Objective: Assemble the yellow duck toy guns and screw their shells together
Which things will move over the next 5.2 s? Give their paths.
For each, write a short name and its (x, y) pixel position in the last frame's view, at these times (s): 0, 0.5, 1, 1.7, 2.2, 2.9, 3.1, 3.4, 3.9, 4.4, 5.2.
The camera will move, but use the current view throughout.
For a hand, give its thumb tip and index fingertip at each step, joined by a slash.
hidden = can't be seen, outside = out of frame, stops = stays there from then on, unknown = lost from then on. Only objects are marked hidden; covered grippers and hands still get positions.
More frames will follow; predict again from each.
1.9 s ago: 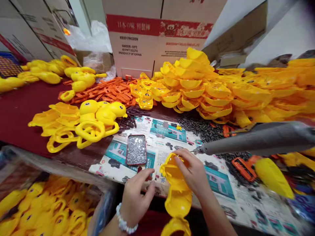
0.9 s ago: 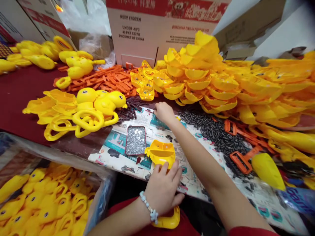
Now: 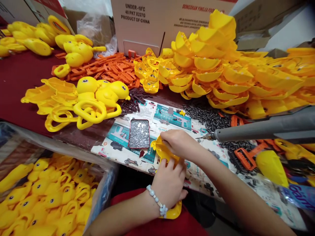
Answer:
yellow duck shell half (inner side up): (168, 157) (168, 158) (168, 157) (168, 156) (168, 162) (168, 162) (168, 162) (168, 162) (168, 170) (171, 175) (173, 180)
orange trigger lever: hidden hidden hidden hidden hidden (109, 57) (90, 46) (194, 162) (184, 182) (185, 173) (190, 174)
small brown beak piece: hidden hidden (178, 135) (176, 139) (174, 141) stops
left hand: (190, 191)/(185, 163) (189, 189)/(185, 162) (189, 186)/(185, 161) (191, 198)/(188, 169) (132, 81)/(130, 77) (118, 65)/(101, 69) (95, 54)/(81, 59) (202, 221)/(180, 195) (161, 149)/(169, 143) (162, 145)/(171, 136) (163, 145)/(170, 135)
right hand: (165, 142)/(165, 143) (141, 107)/(136, 109) (183, 132)/(178, 132) (176, 142)/(172, 141) (188, 136)/(184, 136) (190, 140)/(185, 140) (194, 137)/(190, 138) (195, 175)/(210, 149) (186, 192)/(179, 179) (186, 180)/(179, 162) (192, 177)/(181, 160)

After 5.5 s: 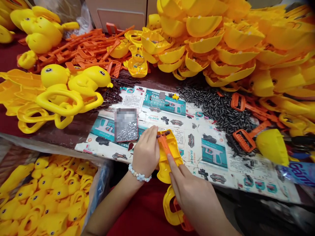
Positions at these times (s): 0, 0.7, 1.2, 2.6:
yellow duck shell half (inner side up): (168, 169) (163, 184) (170, 168) (176, 166)
orange trigger lever: (172, 165) (168, 189) (174, 179) (179, 169)
small brown beak piece: (158, 136) (161, 155) (161, 137) (157, 146)
small brown beak piece: (167, 133) (172, 154) (168, 135) (168, 138)
left hand: (155, 138)/(160, 128) (168, 152)/(167, 148) (166, 137)/(164, 136) (157, 148)/(157, 139)
right hand: (178, 171)/(169, 154) (175, 189)/(170, 190) (200, 104)/(198, 105) (168, 152)/(167, 153)

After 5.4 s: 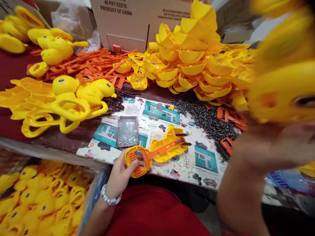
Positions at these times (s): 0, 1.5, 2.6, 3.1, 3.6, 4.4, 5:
yellow duck shell half (inner side up): (160, 149) (159, 152) (172, 147) hidden hidden (176, 160) (175, 160)
orange trigger lever: (155, 153) (157, 166) (159, 172) hidden hidden (195, 161) (195, 158)
yellow duck shell half with screw holes: (285, 79) (181, 161) (179, 154) hidden hidden (170, 167) (170, 166)
small brown beak piece: (182, 134) (175, 138) hidden hidden hidden hidden hidden
small brown beak piece: (186, 144) (174, 144) hidden hidden hidden hidden hidden
left hand: (141, 159)/(138, 151) (139, 175)/(147, 166) (140, 175)/(146, 160) unknown
right hand: (291, 111)/(304, 94) (184, 150)/(196, 137) (164, 172)/(159, 161) unknown

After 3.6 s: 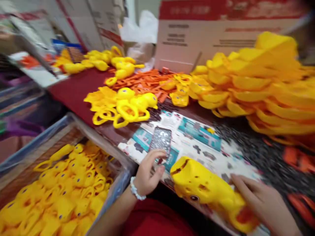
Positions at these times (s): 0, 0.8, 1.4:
left hand: (165, 168)/(170, 160) (177, 185)/(185, 166) (181, 200)/(188, 164)

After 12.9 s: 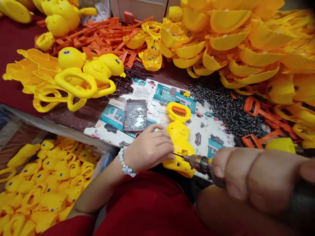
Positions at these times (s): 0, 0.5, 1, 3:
gray electric screwdriver: hidden hidden (226, 156) (256, 176)
left hand: (180, 157)/(173, 153) (182, 165)/(176, 154) (191, 172)/(167, 131) (176, 155)/(177, 157)

